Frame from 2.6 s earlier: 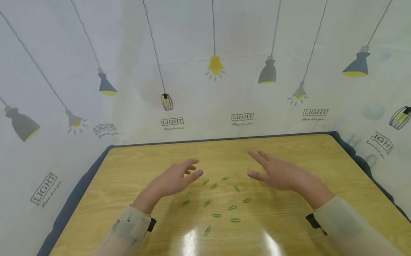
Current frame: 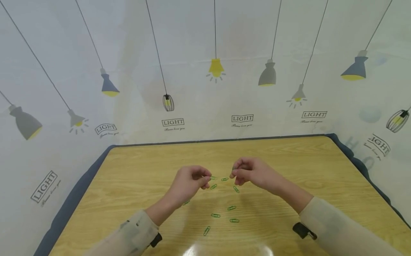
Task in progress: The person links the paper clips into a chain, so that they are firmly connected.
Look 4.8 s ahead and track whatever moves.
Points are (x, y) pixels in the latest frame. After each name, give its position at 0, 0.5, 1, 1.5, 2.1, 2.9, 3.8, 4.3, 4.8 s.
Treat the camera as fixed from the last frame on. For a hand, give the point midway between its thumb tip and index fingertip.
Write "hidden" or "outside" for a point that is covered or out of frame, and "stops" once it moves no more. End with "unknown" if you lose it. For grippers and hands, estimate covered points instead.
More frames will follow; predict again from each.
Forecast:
green paper clip: (213, 178) (224, 175) (225, 172) (223, 171) (225, 174) hidden hidden hidden hidden
green paper clip: (232, 175) (230, 165) (227, 170) (230, 168) (228, 170) (227, 171) (225, 175) stops
green paper clip: (236, 189) (236, 189) (236, 189) (236, 189) (236, 189) (236, 189) (236, 189) (234, 192) (233, 168)
left hand: (211, 175) (221, 172) (222, 170) (220, 170) (228, 174) (224, 171) (222, 173) stops
right hand: (232, 170) (230, 162) (228, 166) (231, 165) (229, 167) (230, 169) (236, 186) (235, 188) (234, 167)

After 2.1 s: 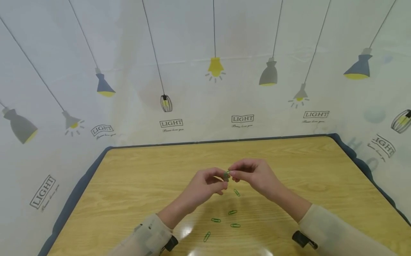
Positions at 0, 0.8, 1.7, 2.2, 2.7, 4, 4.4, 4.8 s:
green paper clip: (237, 192) (237, 192) (237, 192) (235, 194) (233, 170) (229, 176) (231, 178) (234, 176)
left hand: (228, 177) (225, 174) (223, 176) (223, 175) (220, 175) (223, 175) (223, 175) (225, 177)
right hand: (229, 170) (231, 172) (236, 189) (236, 191) (235, 169) (230, 175) (233, 176) (237, 174)

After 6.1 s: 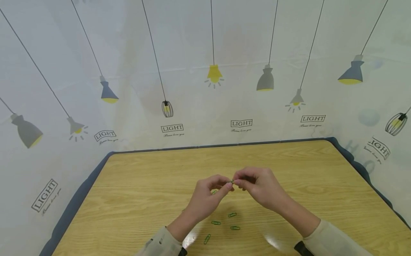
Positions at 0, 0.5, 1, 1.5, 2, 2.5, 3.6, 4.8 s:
green paper clip: (236, 228) (236, 228) (236, 228) (236, 228) (236, 228) (234, 228) (236, 191) (230, 183)
right hand: (233, 181) (233, 180) (233, 179) (233, 178) (239, 199) (233, 222) (235, 190) (230, 180)

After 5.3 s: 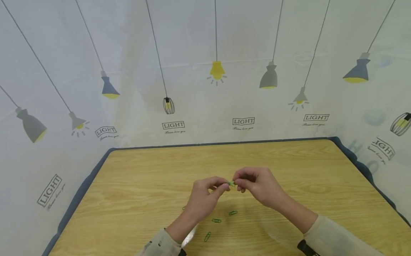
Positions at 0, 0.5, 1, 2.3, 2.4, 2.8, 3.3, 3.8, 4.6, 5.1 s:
green paper clip: (234, 183) (235, 179) (235, 178) (230, 176) stops
green paper clip: (233, 213) (233, 213) (233, 213) (233, 213) (233, 213) (233, 213) (232, 214) (233, 214) (235, 205) (236, 186)
left hand: (229, 182) (230, 184) (236, 178) (228, 176) (228, 176) (226, 176) stops
right hand: (234, 179) (237, 176) (236, 176) (231, 185) (230, 188) (231, 201) (230, 209) (232, 210) (234, 200) (235, 182)

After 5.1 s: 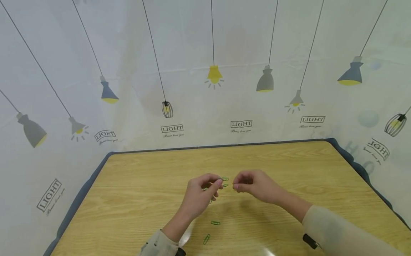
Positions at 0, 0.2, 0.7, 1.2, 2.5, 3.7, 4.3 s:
green paper clip: (234, 188) (234, 181) (232, 174) (229, 176) (230, 178) (227, 181) (227, 181)
right hand: (233, 183) (233, 176) (234, 172) (231, 173) (232, 174) (228, 177) (228, 178)

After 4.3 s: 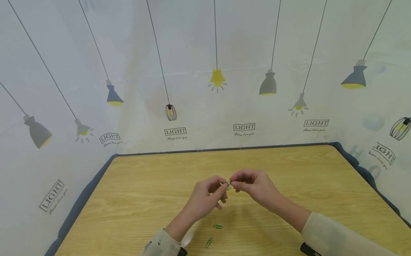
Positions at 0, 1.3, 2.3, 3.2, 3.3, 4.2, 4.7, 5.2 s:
green paper clip: (228, 189) (228, 189) (228, 190) (234, 186) (234, 182) (237, 183) stops

